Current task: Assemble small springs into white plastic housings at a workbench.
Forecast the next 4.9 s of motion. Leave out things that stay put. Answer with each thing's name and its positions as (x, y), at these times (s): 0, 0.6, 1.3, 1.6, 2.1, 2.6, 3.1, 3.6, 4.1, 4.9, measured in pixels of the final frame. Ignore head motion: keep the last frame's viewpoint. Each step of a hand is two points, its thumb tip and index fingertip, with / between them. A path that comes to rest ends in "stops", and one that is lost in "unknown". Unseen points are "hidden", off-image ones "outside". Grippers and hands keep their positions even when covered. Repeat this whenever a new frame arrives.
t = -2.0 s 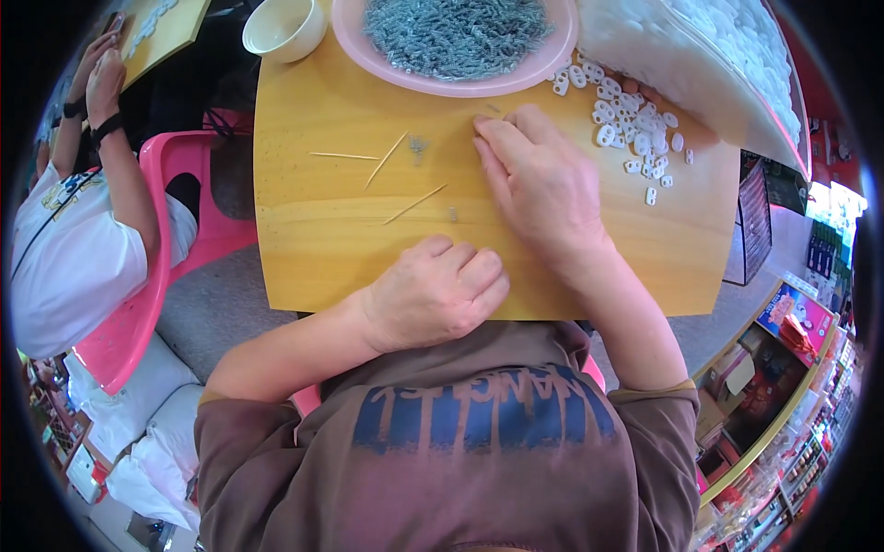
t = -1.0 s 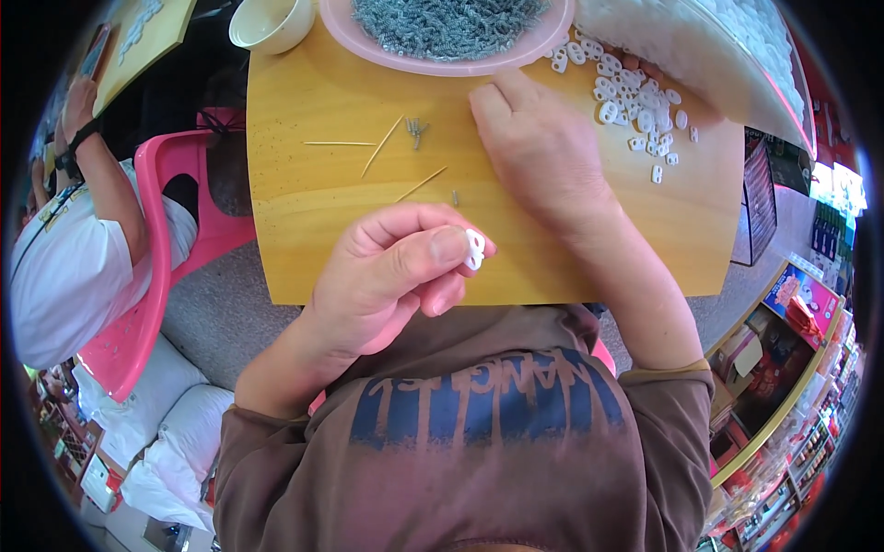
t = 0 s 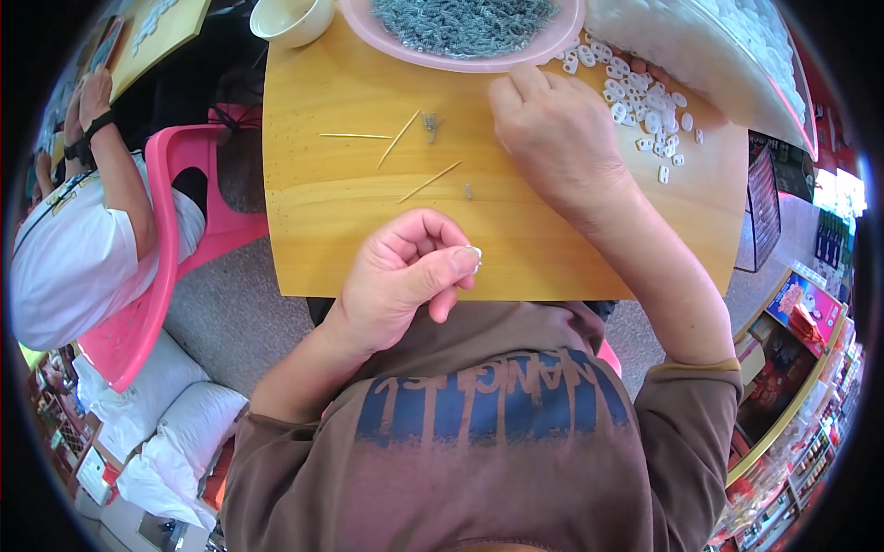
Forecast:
white two-hole plastic insert: (477, 258) (503, 217) (506, 207) (505, 206) (522, 209) stops
small metal spring: hidden (521, 197) (539, 202) (543, 217) (553, 197) (543, 198) (539, 197) (540, 199) stops
left hand: (466, 256)/(461, 250) (471, 231)/(494, 211) (492, 210)/(484, 179) (504, 223)/(502, 197) (511, 219)/(509, 200) (511, 215)/(509, 199) (508, 215)/(504, 200) (504, 214)/(507, 199) (500, 226)/(497, 207) (506, 225)/(495, 207)
right hand: (522, 113)/(524, 109) (541, 184)/(529, 185) (560, 199)/(551, 192) (562, 219)/(558, 206) (577, 193)/(564, 183) (566, 193)/(551, 184) (564, 194)/(548, 185) (562, 198)/(554, 190) (555, 205)/(546, 199) (571, 211)/(551, 194)

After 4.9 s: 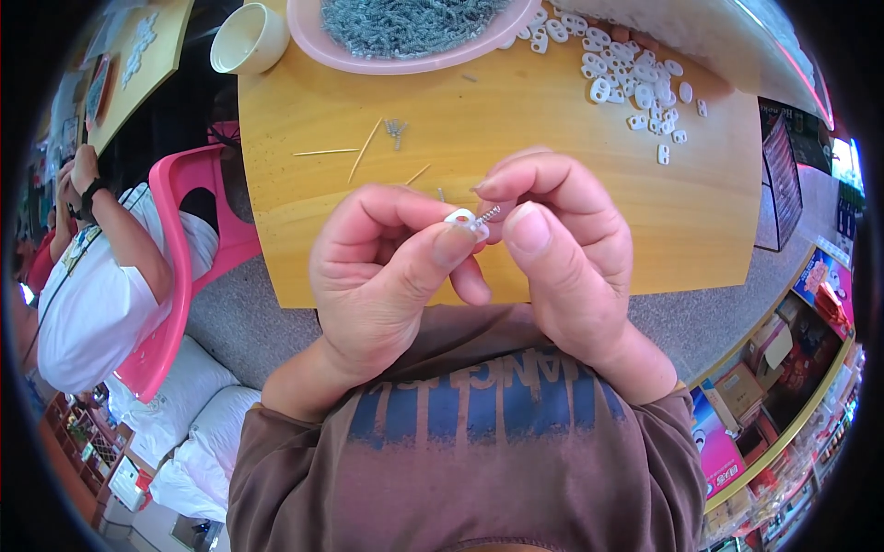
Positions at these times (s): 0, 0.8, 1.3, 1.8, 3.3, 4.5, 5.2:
white two-hole plastic insert: (467, 222) (467, 215) (466, 217) (464, 215) (470, 216) (469, 219) (493, 227)
small metal spring: (489, 215) (480, 206) (477, 208) (476, 207) (488, 204) (485, 212) (510, 221)
white oval plastic housing: hidden hidden hidden (631, 86) (497, 218) (552, 211) (537, 211)
left hand: (452, 242)/(441, 221) (455, 215)/(449, 214) (456, 218)/(450, 216) (450, 218)/(451, 210) (445, 216)/(445, 197) (444, 221)/(445, 202) (474, 233)/(469, 217)
right hand: (519, 222)/(500, 202) (532, 213)/(528, 191) (653, 98)/(659, 77) (643, 97)/(650, 84) (506, 240)/(500, 204) (551, 257)/(525, 175) (580, 223)/(510, 168)

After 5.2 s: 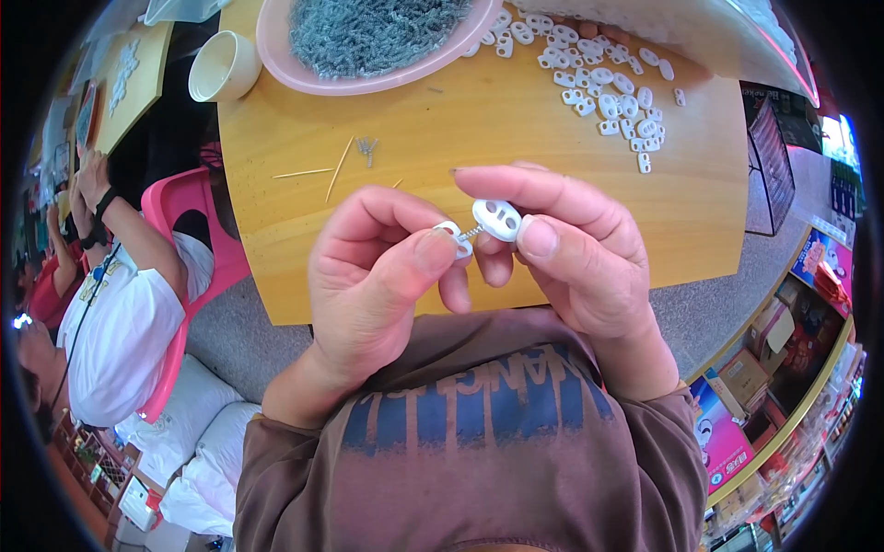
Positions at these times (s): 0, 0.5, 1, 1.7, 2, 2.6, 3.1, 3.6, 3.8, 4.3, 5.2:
white two-hole plastic insert: (454, 239) (460, 238) (460, 242) (464, 240) (473, 242) (473, 243) (472, 239) (472, 238) (471, 236) (482, 241) (473, 274)
white oval plastic housing: (497, 219) (495, 218) (490, 228) (490, 228) (495, 232) (497, 230) (497, 234) (493, 233) (492, 228) (499, 226) (479, 253)
left hand: (435, 246)/(432, 230) (442, 240)/(440, 231) (444, 239)/(441, 232) (450, 239)/(447, 231) (459, 243)/(455, 235) (461, 256)/(460, 233) (461, 251)/(456, 236) (461, 253)/(456, 239) (460, 252)/(455, 237) (467, 263)/(466, 238) (469, 298)/(451, 227)
right hand: (539, 229)/(469, 178) (527, 233)/(473, 177) (509, 245)/(472, 191) (511, 240)/(477, 188) (515, 241)/(484, 183) (516, 244)/(483, 186) (509, 251)/(481, 191) (511, 248)/(477, 194) (511, 243)/(476, 190) (520, 244)/(479, 191) (494, 294)/(472, 237)

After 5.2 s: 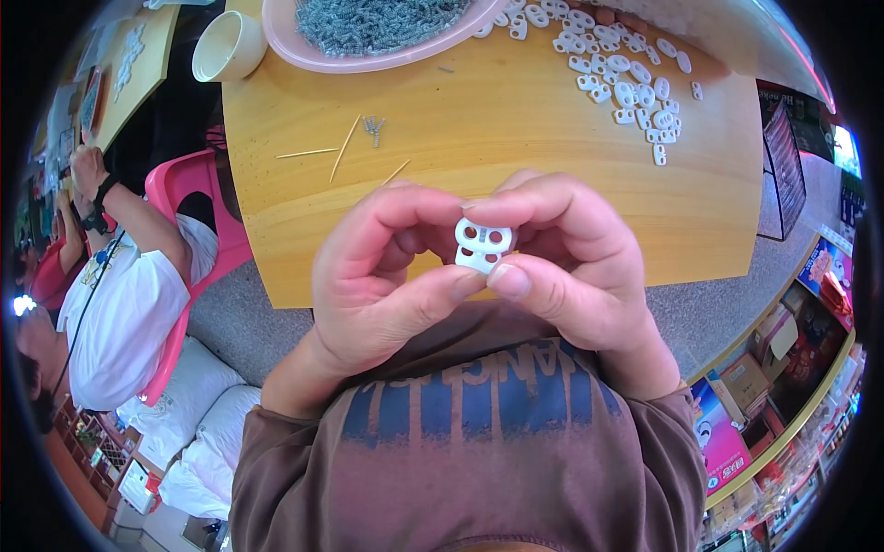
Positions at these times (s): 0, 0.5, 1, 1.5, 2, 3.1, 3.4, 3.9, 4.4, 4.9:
white two-hole plastic insert: (477, 258) (471, 259) (462, 264) (463, 271) (469, 280) (469, 276) (474, 275) (475, 260) (457, 252) (439, 231)
white oval plastic housing: (483, 236) (477, 234) (466, 240) (468, 252) (476, 263) (476, 260) (479, 263) (480, 243) (462, 234) (450, 215)
left hand: (472, 284)/(455, 208) (470, 285)/(451, 217) (465, 294)/(444, 224) (464, 295)/(440, 234) (468, 293)/(446, 249) (469, 292)/(449, 242) (473, 288)/(454, 248) (474, 275)/(455, 221) (465, 280)/(440, 196) (463, 250)/(429, 175)
right hand: (499, 280)/(476, 219) (501, 260)/(470, 209) (496, 277)/(456, 216) (487, 285)/(457, 225) (483, 292)/(474, 245) (479, 289)/(470, 239) (487, 286)/(482, 248) (501, 264)/(483, 225) (528, 255)/(468, 213) (518, 252)/(457, 190)

